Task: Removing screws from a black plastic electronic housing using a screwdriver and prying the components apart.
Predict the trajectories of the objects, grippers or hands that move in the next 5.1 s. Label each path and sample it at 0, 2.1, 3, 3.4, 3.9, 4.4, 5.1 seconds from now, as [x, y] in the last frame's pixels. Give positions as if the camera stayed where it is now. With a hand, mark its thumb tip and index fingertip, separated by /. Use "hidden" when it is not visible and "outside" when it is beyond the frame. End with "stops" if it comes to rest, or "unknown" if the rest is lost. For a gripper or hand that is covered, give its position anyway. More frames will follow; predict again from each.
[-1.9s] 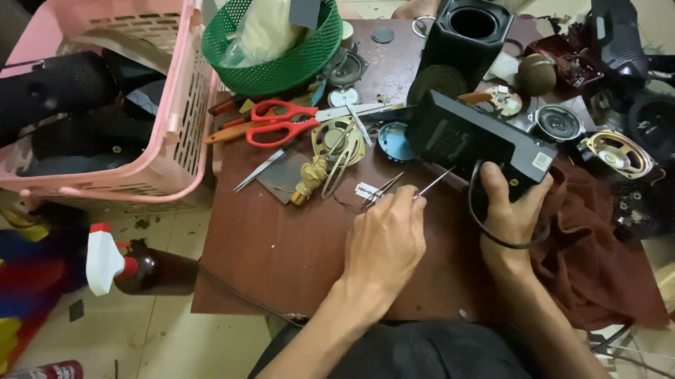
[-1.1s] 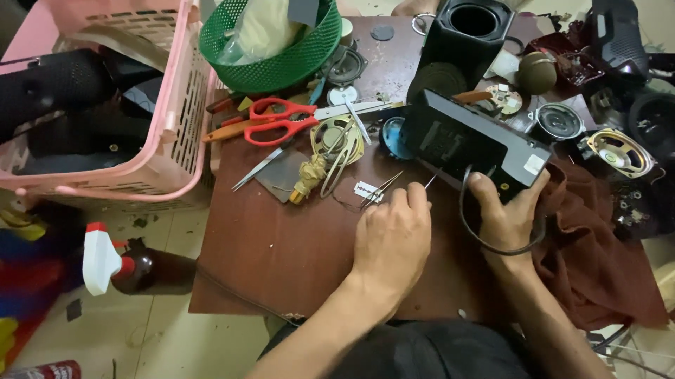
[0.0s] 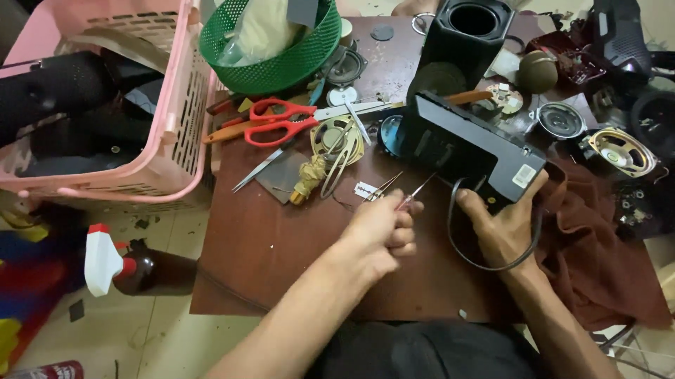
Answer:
left hand: [391, 188]/[415, 206] [407, 196]/[423, 207] [410, 212]/[395, 209] [400, 192]/[409, 210] [398, 188]/[412, 216] [413, 192]/[414, 222] [419, 195]/[399, 215]
right hand: [456, 192]/[513, 163] [467, 192]/[520, 160] [471, 199]/[523, 163] [467, 190]/[525, 158] [448, 187]/[520, 151] [455, 189]/[529, 158] [454, 190]/[528, 155]

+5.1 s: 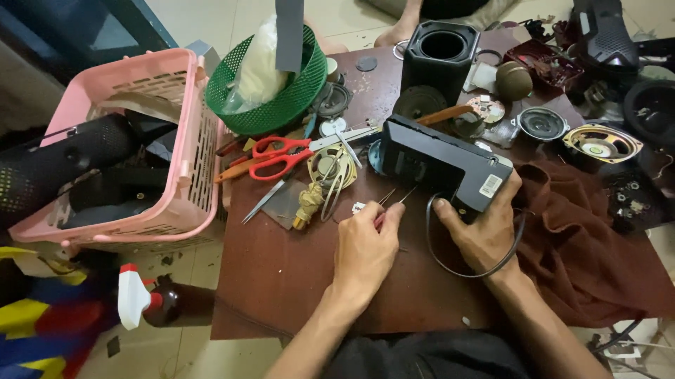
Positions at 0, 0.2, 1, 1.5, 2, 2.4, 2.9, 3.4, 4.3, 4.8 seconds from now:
black plastic speaker housing with cable: [446, 163] [445, 164] [446, 165] [445, 165] [443, 167] [448, 168] [428, 185] [399, 199] [426, 210] [428, 226]
small red-handled screwdriver: [389, 212] [392, 216] [395, 214] [398, 208] [394, 218] [405, 208] [374, 196] [350, 194] [378, 200] [386, 202]
left hand: [399, 208]/[386, 228] [399, 203]/[390, 228] [396, 202]/[398, 228] [400, 204]/[393, 216] [411, 210]/[393, 212] [411, 205]/[411, 211] [400, 162]/[414, 182] [384, 182]/[394, 192] [437, 187]/[408, 202] [464, 196]/[439, 210]
right hand: [435, 200]/[500, 160] [434, 200]/[501, 158] [433, 201]/[501, 161] [433, 202]/[500, 161] [434, 204]/[500, 162] [438, 209]/[509, 165] [412, 237]/[492, 173] [522, 219]/[513, 226] [440, 179]/[423, 197] [427, 162]/[416, 182]

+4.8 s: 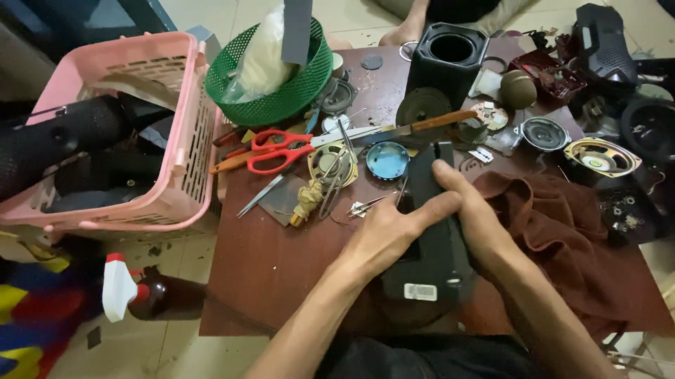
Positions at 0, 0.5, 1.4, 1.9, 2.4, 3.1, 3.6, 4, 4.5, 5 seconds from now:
black plastic speaker housing with cable: [430, 230] [434, 246] [439, 263] [424, 295] [428, 265] [421, 294] [433, 306] [420, 308] [419, 312] [433, 307]
small red-handled screwdriver: [398, 203] [406, 216] [373, 203] [403, 217] stops
left hand: [473, 201]/[442, 214] [473, 217]/[426, 222] [400, 190]/[366, 195] [438, 209]/[438, 212] [447, 219]/[425, 183] [441, 227]/[422, 213] [459, 231]/[440, 225] [428, 240]/[419, 239] [423, 245]/[413, 254] [429, 237]/[419, 266]
right hand: [432, 165]/[418, 185] [442, 182]/[434, 167] [449, 204]/[445, 175] [416, 236]/[422, 205] [431, 186]/[423, 185] [427, 200]/[419, 212] [438, 197]/[427, 205] [423, 213]/[429, 226] [427, 223]/[425, 241] [444, 230]/[442, 252]

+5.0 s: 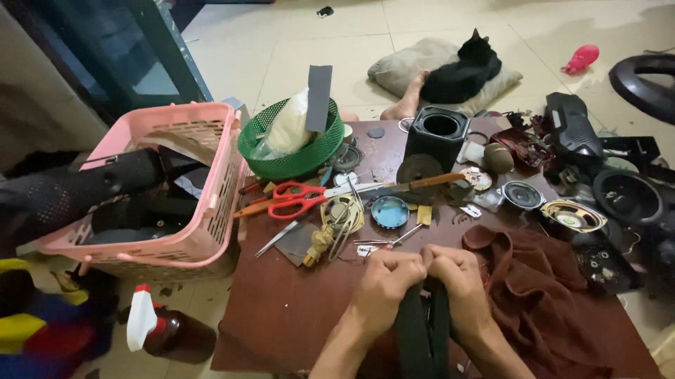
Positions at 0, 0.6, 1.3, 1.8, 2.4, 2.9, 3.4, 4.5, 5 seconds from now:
black plastic speaker housing with cable: [423, 335] [426, 339] [424, 336] [415, 332] [421, 336] [411, 299] [409, 297] [432, 242] [438, 239]
left hand: [419, 270]/[411, 295] [421, 281]/[415, 307] [419, 271]/[408, 294] [405, 256]/[411, 262] [419, 268]/[416, 259] [406, 272]/[408, 273] [405, 267]/[403, 264] [374, 247]/[363, 241] [339, 262]/[334, 260]
right hand: [432, 268]/[431, 287] [441, 276]/[443, 297] [432, 264]/[430, 283] [419, 250]/[419, 267] [429, 252]/[425, 266] [438, 229]/[418, 241] [421, 254]/[409, 276] [453, 240]/[436, 245] [464, 235]/[448, 243]

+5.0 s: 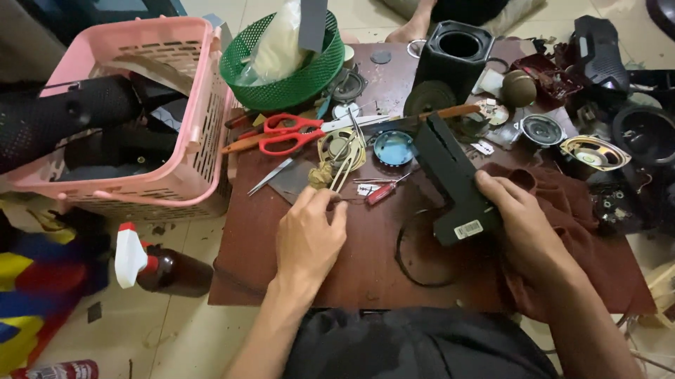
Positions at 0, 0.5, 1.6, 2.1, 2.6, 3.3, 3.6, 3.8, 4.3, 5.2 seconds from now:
black plastic speaker housing with cable: [454, 182] [450, 184] [448, 170] [455, 171] [459, 177] [454, 177] [446, 172] [442, 170] [437, 169] [417, 151]
small red-handled screwdriver: [391, 186] [392, 193] [401, 204] [438, 209] [454, 197] [412, 200] [396, 209] [386, 206] [374, 208] [344, 166]
left hand: [342, 206]/[337, 204] [379, 206]/[371, 199] [395, 214]/[391, 219] [420, 222]/[415, 222] [423, 206]/[428, 204] [417, 209]/[412, 204] [389, 207]/[414, 220] [388, 210]/[400, 217] [389, 215]/[394, 214] [365, 174]/[368, 173]
right hand: [486, 177]/[464, 187] [473, 186]/[485, 175] [466, 184]/[496, 152] [464, 187]/[493, 162] [488, 175]/[486, 160] [477, 187]/[493, 162] [464, 189]/[485, 160] [448, 185]/[487, 162] [438, 187]/[465, 154] [438, 156]/[444, 142]

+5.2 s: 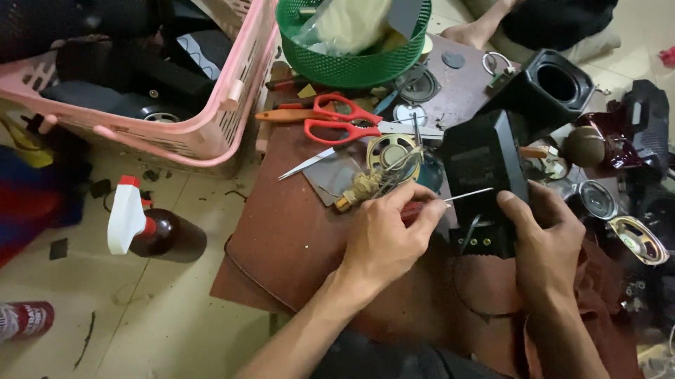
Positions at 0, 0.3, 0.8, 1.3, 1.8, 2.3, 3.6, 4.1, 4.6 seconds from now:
black plastic speaker housing with cable: [482, 184] [460, 165] [464, 172] [474, 205] [476, 204] [471, 217] stops
small red-handled screwdriver: [439, 203] [411, 184] [411, 191] [432, 223] [443, 226] [446, 233] [432, 237] [439, 239] [429, 232]
left hand: [437, 206]/[435, 202] [406, 188]/[405, 188] [412, 195]/[407, 196] [426, 240]/[430, 222] [437, 241]/[438, 225] [440, 246]/[432, 237] [416, 224]/[436, 244] [437, 244]/[426, 239] [419, 226]/[426, 241]
right hand: [510, 199]/[515, 183] [489, 180]/[492, 163] [491, 186]/[495, 171] [495, 215]/[507, 196] [510, 214]/[507, 197] [487, 235]/[494, 197] [488, 241]/[496, 197] [481, 240]/[495, 199] [480, 239]/[496, 196]

